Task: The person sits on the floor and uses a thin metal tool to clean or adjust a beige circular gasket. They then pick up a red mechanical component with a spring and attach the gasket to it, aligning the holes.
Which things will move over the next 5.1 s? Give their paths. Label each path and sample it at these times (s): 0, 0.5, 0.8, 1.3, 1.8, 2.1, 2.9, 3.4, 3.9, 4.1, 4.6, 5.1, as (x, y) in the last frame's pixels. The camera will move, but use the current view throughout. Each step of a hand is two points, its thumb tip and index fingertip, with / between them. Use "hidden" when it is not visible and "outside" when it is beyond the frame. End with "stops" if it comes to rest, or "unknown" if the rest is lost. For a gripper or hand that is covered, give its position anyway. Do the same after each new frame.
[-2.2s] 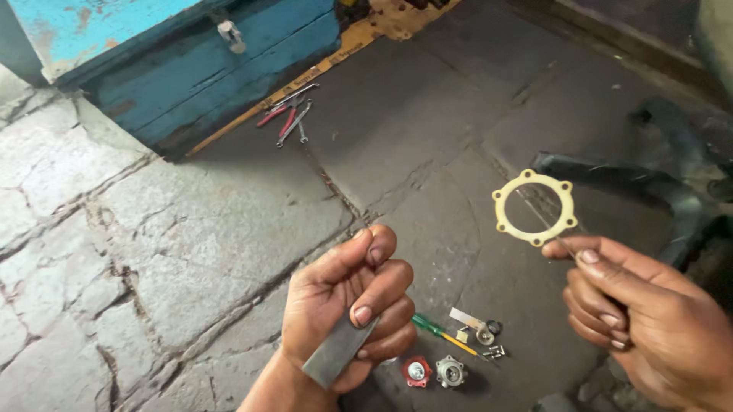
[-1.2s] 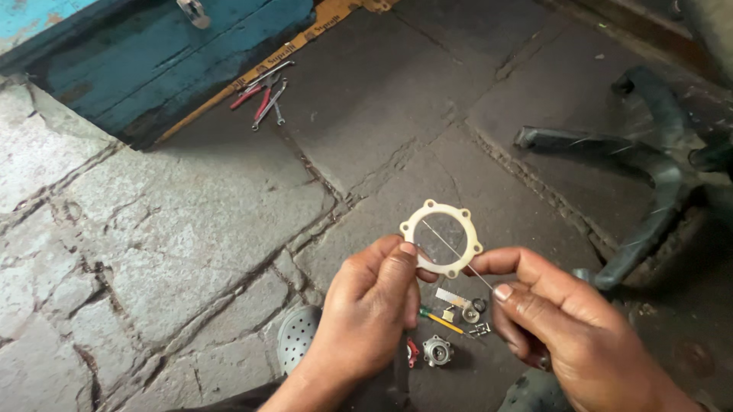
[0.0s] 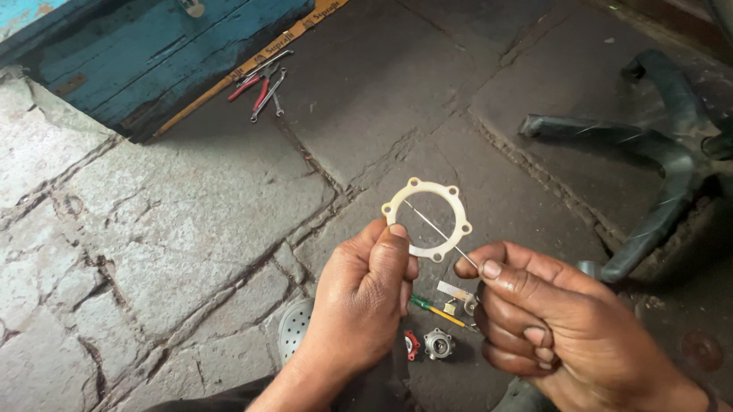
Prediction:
beige circular gasket: (426, 219) (417, 226) (329, 174) (434, 240) (443, 235) (441, 233) (448, 242) (466, 241) (451, 245) (443, 252) (455, 273) (453, 270)
thin metal needle tool: (444, 238) (431, 243) (438, 255) (503, 180) (483, 193) (476, 197) (475, 206) (521, 198) (499, 217) stops
grey sandpaper strip: hidden hidden hidden (365, 363) (404, 350) (399, 347) (410, 349) (403, 346) (416, 357) (422, 365) (412, 370) (410, 363)
left hand: (399, 231)/(411, 268) (391, 225)/(405, 266) (296, 175)/(331, 214) (400, 246)/(414, 277) (415, 241)/(423, 288) (415, 241)/(422, 283) (403, 237)/(432, 270) (402, 249)/(441, 261) (395, 231)/(449, 266) (426, 246)/(443, 278) (421, 254)/(440, 305) (416, 244)/(436, 288)
right hand: (499, 267)/(465, 277) (464, 279)/(452, 265) (494, 290)/(468, 315) (508, 227)/(469, 232) (462, 241)/(453, 250) (462, 260)/(441, 245) (495, 270)/(453, 265) (519, 238)/(489, 253) (495, 260)/(473, 275) (493, 270)/(473, 278) (501, 248)/(485, 275) (504, 255)/(485, 278)

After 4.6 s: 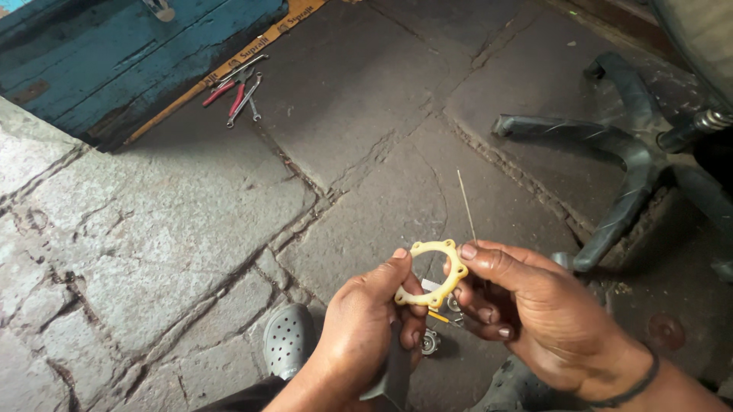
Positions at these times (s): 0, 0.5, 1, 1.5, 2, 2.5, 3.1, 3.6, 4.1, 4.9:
beige circular gasket: (431, 272) (429, 269) (438, 257) (444, 249) (442, 255) (451, 258) stops
thin metal needle tool: (468, 213) (468, 214) (478, 203) (506, 198) (499, 197) (491, 202) (496, 206) (509, 205) (501, 209) (509, 199)
grey sandpaper strip: (393, 371) (390, 364) (390, 356) (383, 354) (378, 354) hidden hidden hidden (384, 355) (400, 376)
left hand: (397, 255)/(418, 304) (392, 246)/(413, 288) (407, 246)/(426, 274) (395, 243)/(432, 268) (399, 248)/(422, 271) (468, 299)/(448, 279) (451, 293)/(439, 276) (390, 248)/(388, 249) (408, 252)/(424, 279) (425, 271)/(432, 286)
right hand: (473, 246)/(459, 273) (476, 252)/(459, 275) (477, 234)/(452, 254) (488, 234)/(473, 246) (491, 247)/(469, 254) (503, 230)/(449, 231) (499, 234)/(461, 227) (493, 236)/(475, 231) (488, 236)/(465, 234) (500, 235)/(474, 226)

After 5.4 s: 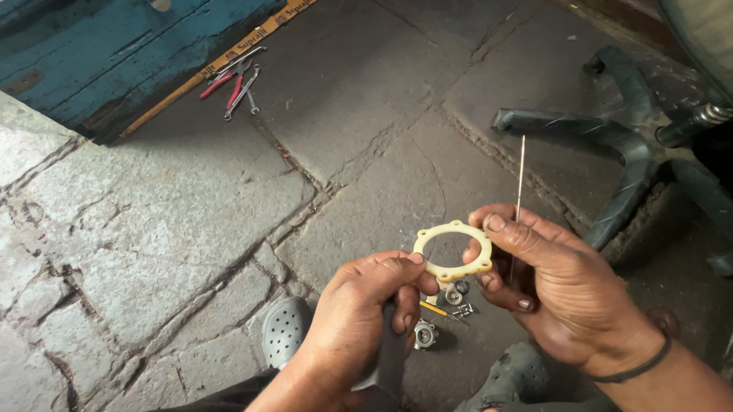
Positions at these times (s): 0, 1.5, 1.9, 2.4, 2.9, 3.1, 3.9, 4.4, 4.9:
beige circular gasket: (452, 251) (447, 266) (436, 272) (353, 229) (355, 220) (362, 222) (367, 224) (372, 223) (372, 201)
thin metal needle tool: (520, 189) (477, 211) (474, 201) (397, 258) (404, 254) (401, 253) (402, 251) (406, 249) (419, 232)
grey sandpaper strip: (389, 358) (395, 363) (377, 336) (357, 306) (356, 306) hidden hidden hidden hidden
left hand: (409, 261)/(427, 292) (415, 261)/(435, 297) (419, 248)/(430, 295) (315, 205)/(341, 261) (312, 191)/(346, 243) (317, 192)/(348, 248) (334, 195)/(349, 250) (336, 195)/(346, 257) (364, 205)/(382, 250)
right hand: (502, 221)/(482, 227) (467, 246)/(441, 246) (466, 245)/(440, 246) (440, 307)/(419, 264) (450, 297)/(428, 254) (450, 292)/(426, 248) (442, 282)/(426, 259) (444, 284)/(425, 271) (454, 260)/(449, 245)

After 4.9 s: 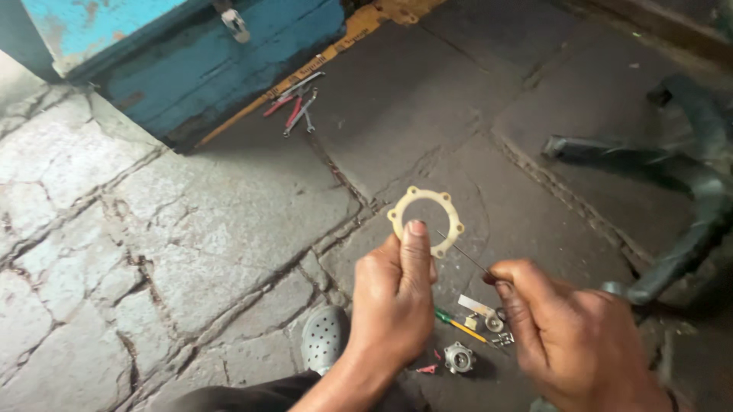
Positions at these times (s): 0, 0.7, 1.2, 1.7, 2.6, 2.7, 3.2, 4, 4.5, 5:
beige circular gasket: (425, 222) (426, 218) (417, 212) (407, 209) (304, 167) (313, 177) (430, 236) (434, 228) (443, 221) (418, 216)
thin metal needle tool: (467, 256) (472, 254) (465, 254) (457, 259) (472, 297) (468, 297) (465, 255) (469, 256) (479, 264) (464, 243)
grey sandpaper strip: hidden hidden hidden hidden (353, 283) (355, 307) (406, 343) (426, 366) (419, 366) hidden
left hand: (417, 226)/(430, 270) (427, 235)/(428, 279) (403, 218)/(414, 267) (391, 211)/(403, 267) (314, 183)/(335, 216) (304, 190)/(334, 236) (405, 231)/(412, 281) (423, 236)/(433, 288) (424, 231)/(431, 282) (401, 221)/(415, 274)
right hand: (503, 288)/(498, 272) (509, 282)/(492, 286) (508, 276)/(502, 268) (492, 295)/(488, 280) (490, 308)/(473, 323) (481, 316)/(464, 314) (491, 281)/(484, 259) (488, 270)/(479, 254) (500, 270)/(463, 276) (501, 276)/(477, 239)

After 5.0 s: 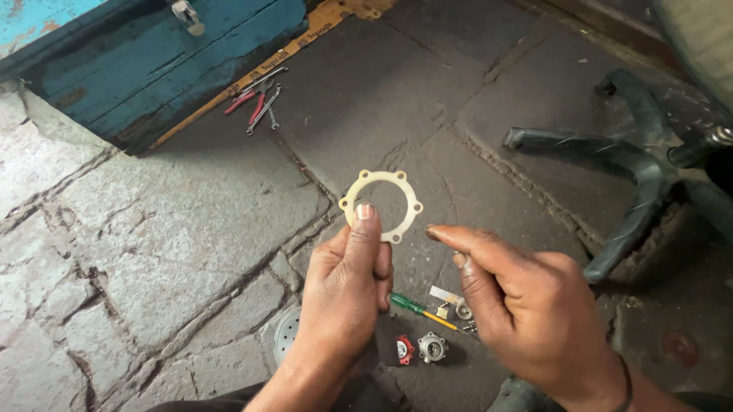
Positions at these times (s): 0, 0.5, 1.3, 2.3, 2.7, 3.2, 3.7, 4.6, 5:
beige circular gasket: (380, 206) (391, 209) (447, 205) (408, 214) (345, 197) (407, 231) (408, 233) (399, 233) (396, 232)
thin metal needle tool: (426, 230) (425, 231) (485, 231) (445, 246) (451, 245) (455, 223) (455, 238) (439, 257) (439, 253)
grey sandpaper strip: hidden hidden hidden hidden hidden (370, 362) (366, 364) (376, 349) (375, 345)
left hand: (364, 211)/(380, 265) (375, 216)/(391, 269) (442, 214)/(453, 262) (397, 228)/(402, 279) (333, 207)/(352, 260) (388, 236)/(387, 296) (387, 233)/(389, 286) (361, 210)/(380, 265) (360, 211)/(377, 264)
right hand: (463, 260)/(438, 225) (453, 255)/(435, 223) (503, 250)/(492, 220) (465, 260)/(461, 251) (469, 263)/(450, 257) (484, 251)/(468, 223) (485, 262)/(465, 233) (472, 280)/(459, 256) (470, 274)/(456, 249)

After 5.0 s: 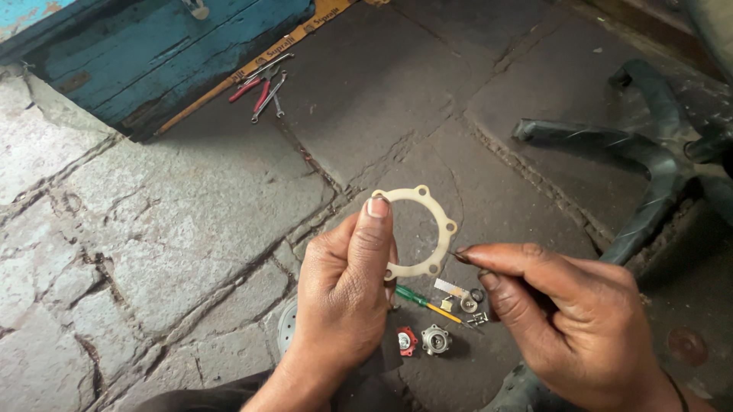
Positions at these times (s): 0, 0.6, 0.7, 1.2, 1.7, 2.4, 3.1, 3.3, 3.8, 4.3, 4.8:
left hand: (373, 210)/(390, 265) (396, 217)/(403, 259) (397, 216)/(402, 257) (393, 211)/(396, 258) (397, 215)/(398, 260) (400, 218)/(404, 260) (401, 218)/(401, 266) (399, 219)/(400, 267) (396, 216)/(402, 263) (401, 214)/(403, 263) (389, 211)/(400, 255)
right hand: (487, 278)/(472, 251) (484, 274)/(474, 245) (491, 280)/(479, 256) (494, 283)/(470, 260) (486, 284)/(464, 259) (487, 283)/(464, 261) (498, 286)/(474, 266) (499, 285)/(475, 264) (498, 285)/(476, 266) (487, 280)/(464, 260) (490, 281)/(466, 260)

